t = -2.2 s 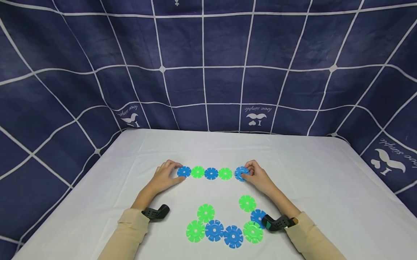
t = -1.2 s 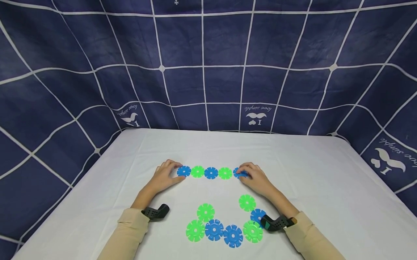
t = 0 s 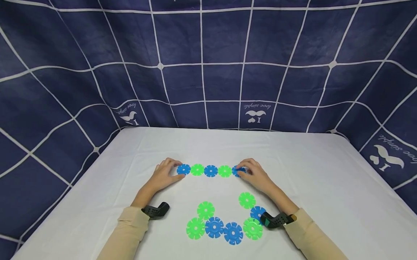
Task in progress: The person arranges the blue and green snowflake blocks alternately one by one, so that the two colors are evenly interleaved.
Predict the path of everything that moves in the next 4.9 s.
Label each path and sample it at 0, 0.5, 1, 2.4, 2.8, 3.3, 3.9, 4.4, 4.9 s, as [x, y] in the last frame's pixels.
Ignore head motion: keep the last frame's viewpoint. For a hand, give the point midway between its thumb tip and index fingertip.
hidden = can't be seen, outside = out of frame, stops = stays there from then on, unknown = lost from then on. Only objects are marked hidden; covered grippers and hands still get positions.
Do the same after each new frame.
green snowflake block: [247, 200] [247, 200] [247, 200] [246, 202] [250, 197] [252, 189] [255, 171] stops
right hand: [235, 172] [234, 173] [243, 198] [243, 202] [246, 195] [251, 188] [255, 169] [252, 170] [250, 174]

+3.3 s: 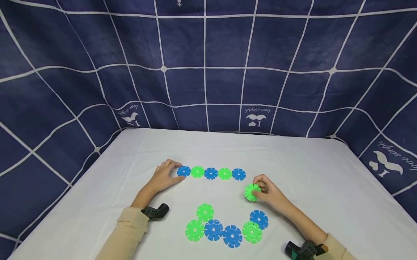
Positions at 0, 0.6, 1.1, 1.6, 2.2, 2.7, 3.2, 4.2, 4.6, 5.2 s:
green snowflake block: [252, 192] [255, 174] stops
right hand: [251, 190] [255, 172] [252, 173] [250, 177] [249, 177] [250, 177] [249, 175] [216, 220] [211, 232] [211, 227]

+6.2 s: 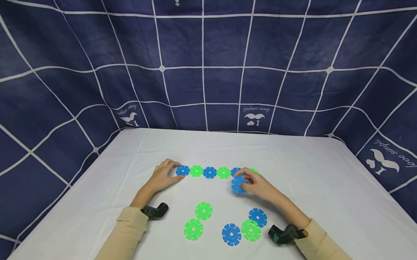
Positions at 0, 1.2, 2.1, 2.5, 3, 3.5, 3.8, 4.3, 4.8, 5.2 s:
blue snowflake block: [239, 185] [267, 174] stops
right hand: [235, 182] [266, 171] [263, 175] [263, 175] [263, 174] [251, 172] [236, 183] [209, 204] [200, 210] [200, 212]

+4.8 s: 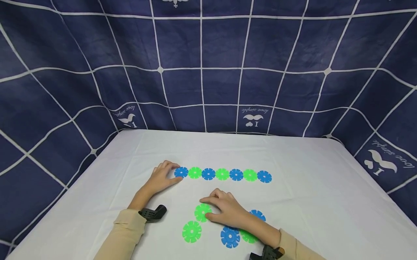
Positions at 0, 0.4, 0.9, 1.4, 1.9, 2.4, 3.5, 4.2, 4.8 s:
green snowflake block: [203, 212] [204, 211] [208, 207] [211, 205] [223, 189] [241, 177] [277, 173] [280, 176] [279, 176]
right hand: [199, 211] [199, 214] [203, 208] [208, 203] [222, 189] [237, 175] [274, 170] [277, 174] [276, 174]

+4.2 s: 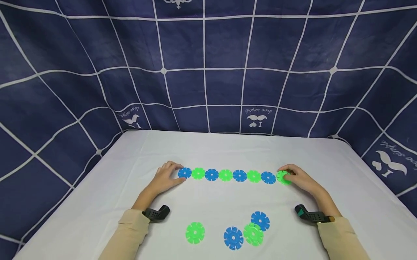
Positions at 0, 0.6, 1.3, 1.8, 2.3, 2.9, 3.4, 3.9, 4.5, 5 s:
blue snowflake block: [233, 238] [233, 238] [233, 238] [233, 238] [233, 238] [233, 238] [233, 237] [233, 237] [234, 236] [242, 217]
right hand: [281, 175] [280, 175] [280, 175] [275, 171] [249, 185] [232, 235] [231, 241] [231, 241] [232, 237] [237, 216]

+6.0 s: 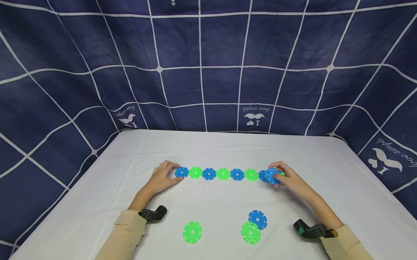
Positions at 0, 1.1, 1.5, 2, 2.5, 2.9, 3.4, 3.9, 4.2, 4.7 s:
blue snowflake block: [273, 176] [296, 170] [296, 173] [294, 175] stops
right hand: [271, 173] [296, 165] [295, 169] [293, 172] [293, 174] [293, 174] [293, 173] [281, 167] [259, 178] [247, 219]

